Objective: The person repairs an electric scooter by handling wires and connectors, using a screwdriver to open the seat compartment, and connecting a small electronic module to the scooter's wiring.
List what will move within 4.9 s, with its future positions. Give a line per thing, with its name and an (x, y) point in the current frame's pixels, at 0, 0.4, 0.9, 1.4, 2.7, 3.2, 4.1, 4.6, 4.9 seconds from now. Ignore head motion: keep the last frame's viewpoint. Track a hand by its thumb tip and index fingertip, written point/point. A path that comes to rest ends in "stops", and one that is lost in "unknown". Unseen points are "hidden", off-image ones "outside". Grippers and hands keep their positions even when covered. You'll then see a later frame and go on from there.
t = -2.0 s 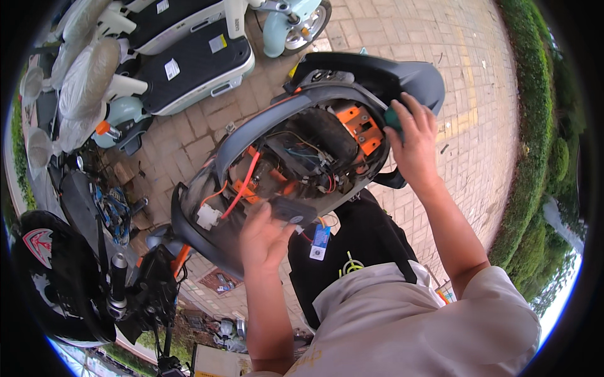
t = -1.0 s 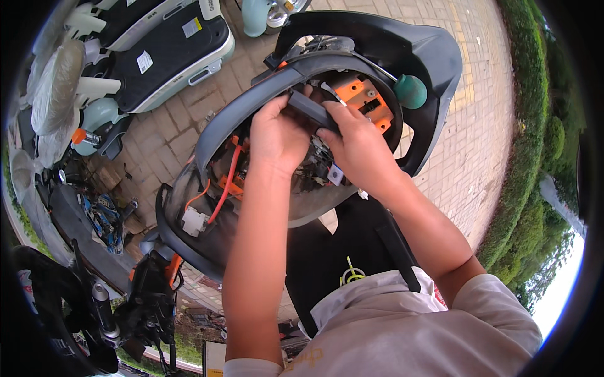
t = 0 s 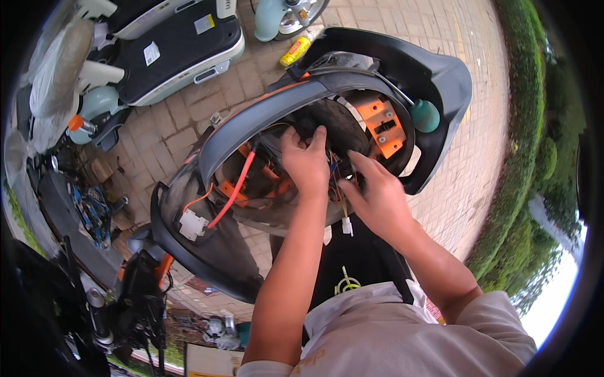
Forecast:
small black electronic module with wires: (304, 139) (289, 140) (289, 140) (298, 138) (324, 143) (324, 143) (323, 132) (325, 130) (326, 128)
screwdriver with round green handle: (424, 116) (424, 116) (424, 116) (424, 116) (424, 116) (424, 116) (444, 123) (310, 134) (324, 126)
left hand: (319, 126)/(300, 122) (286, 135)/(278, 134) (289, 133)/(279, 132) (307, 127)/(293, 126) (332, 139)/(318, 136) (335, 139)/(318, 134) (336, 139)/(318, 130) stops
right hand: (350, 184)/(355, 156) (329, 158)/(317, 130) (324, 180)/(321, 159) (324, 180)/(328, 163) (347, 164)/(335, 139) (346, 158)/(338, 142) (447, 143)/(443, 93) (339, 138)/(291, 127) (343, 142)/(314, 121)

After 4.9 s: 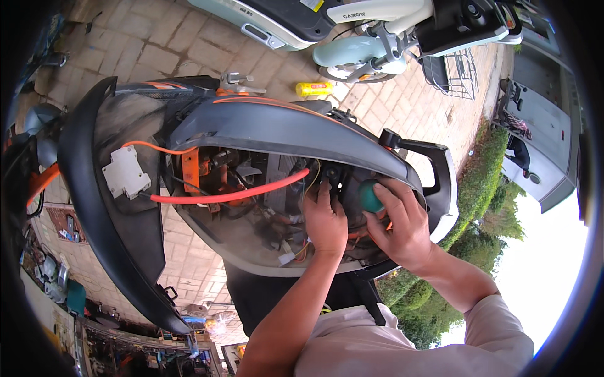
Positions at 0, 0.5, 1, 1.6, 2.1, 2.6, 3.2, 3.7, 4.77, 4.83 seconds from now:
small black electronic module with wires: (331, 184) (333, 191) (336, 195) (337, 192) (338, 182) (338, 176) (338, 181) (337, 187) stops
screwdriver with round green handle: (371, 196) (352, 185) (350, 182) (331, 166) (347, 166) (358, 171) (359, 175) (356, 176) stops
right hand: (371, 217)/(377, 189) (354, 201)/(361, 171) (351, 198)/(358, 169) (333, 181)/(334, 157) (337, 174)/(342, 144) (349, 176)/(355, 149) (348, 186)/(358, 156) (354, 179)/(361, 156) (348, 182)/(352, 164) (349, 182)/(354, 163)

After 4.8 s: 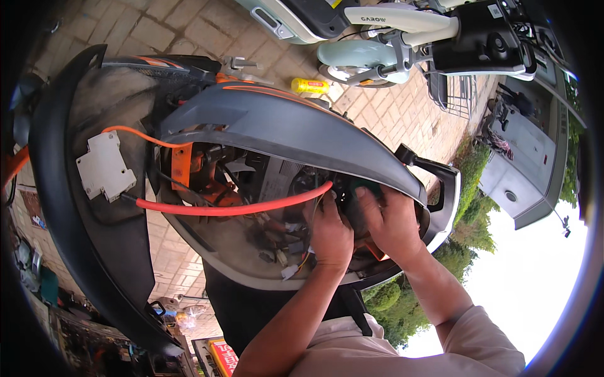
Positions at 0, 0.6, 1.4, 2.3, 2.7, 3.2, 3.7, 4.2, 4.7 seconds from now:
small black electronic module with wires: (338, 196) (339, 198) hidden (338, 166) (324, 177) (320, 177) (321, 175) (329, 185) (322, 172)
screwdriver with round green handle: (364, 189) (361, 198) (338, 184) (342, 164) (333, 158) (330, 164) (338, 164) (333, 166) (332, 168)
left hand: (338, 210)/(328, 186) (339, 211)/(326, 185) (347, 203)/(336, 189) (320, 181)/(316, 175) (311, 193)/(299, 193) (310, 191)/(300, 187) (314, 199)/(303, 189) (320, 209)/(325, 200) (324, 187)/(319, 177)
right hand: (360, 195)/(365, 175) (358, 210)/(369, 180) (333, 199)/(342, 163) (324, 177)/(332, 135) (326, 168)/(327, 134) (329, 178)/(334, 144) (331, 178)/(341, 147) (325, 179)/(335, 147) (327, 181)/(333, 149)

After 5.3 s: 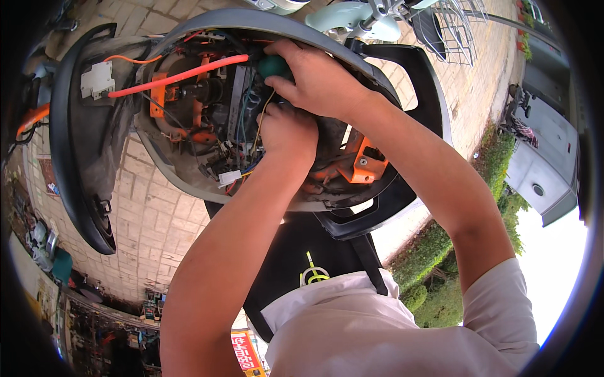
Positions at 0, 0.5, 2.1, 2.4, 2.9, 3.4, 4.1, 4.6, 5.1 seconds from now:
small black electronic module with wires: (288, 103) (287, 107) hidden (299, 105) stops
left hand: (296, 122)/(290, 120) (295, 127)/(291, 127) (299, 94)/(300, 99) (295, 106)/(297, 100) (296, 114)/(301, 103) (301, 116)/(305, 104) (303, 113)/(304, 108) stops
right hand: (274, 82)/(271, 51) (275, 80)/(271, 49) (272, 85)/(281, 53) (271, 86)/(281, 48) (272, 82)/(280, 43) (266, 75)/(269, 39) (266, 83)/(269, 44) (275, 76)/(280, 36) (269, 82)/(270, 45)

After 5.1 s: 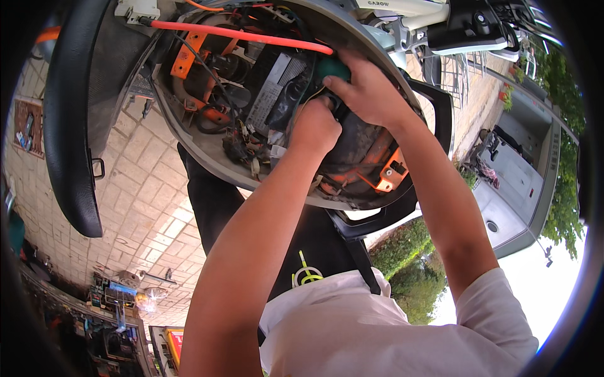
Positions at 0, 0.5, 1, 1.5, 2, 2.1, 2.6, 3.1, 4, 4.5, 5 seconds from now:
small black electronic module with wires: (338, 108) (338, 109) (340, 109) (324, 112) stops
screwdriver with round green handle: (331, 71) (333, 67) (335, 73) (332, 70) (332, 69) (331, 71) (325, 196) (219, 235) (158, 208) (158, 206) (156, 198)
left hand: (328, 118)/(329, 114) (328, 118)/(330, 114) (333, 121)/(334, 115) (357, 161)/(349, 148) (299, 213)/(292, 189) (292, 208)/(284, 185) (322, 247)/(287, 165) (239, 230)/(232, 222) (154, 193)/(154, 190) (156, 192)/(156, 188) (161, 190)/(162, 194)
right hand: (320, 79)/(329, 46) (324, 75)/(334, 47) (328, 73)/(331, 42) (319, 81)/(332, 56) (317, 77)/(333, 49) (316, 78)/(335, 50) (329, 211)/(336, 158) (320, 127)/(320, 120) (317, 160)/(317, 155) (313, 159)/(310, 151) (321, 147)/(320, 153)

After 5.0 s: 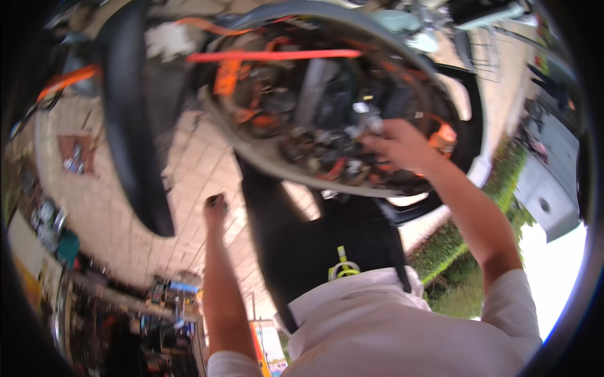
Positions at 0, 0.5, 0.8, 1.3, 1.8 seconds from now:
left hand: (222, 193)/(222, 196) (202, 199)/(203, 198) (184, 203)/(181, 204) (329, 113)/(309, 97) (319, 111)/(305, 97)

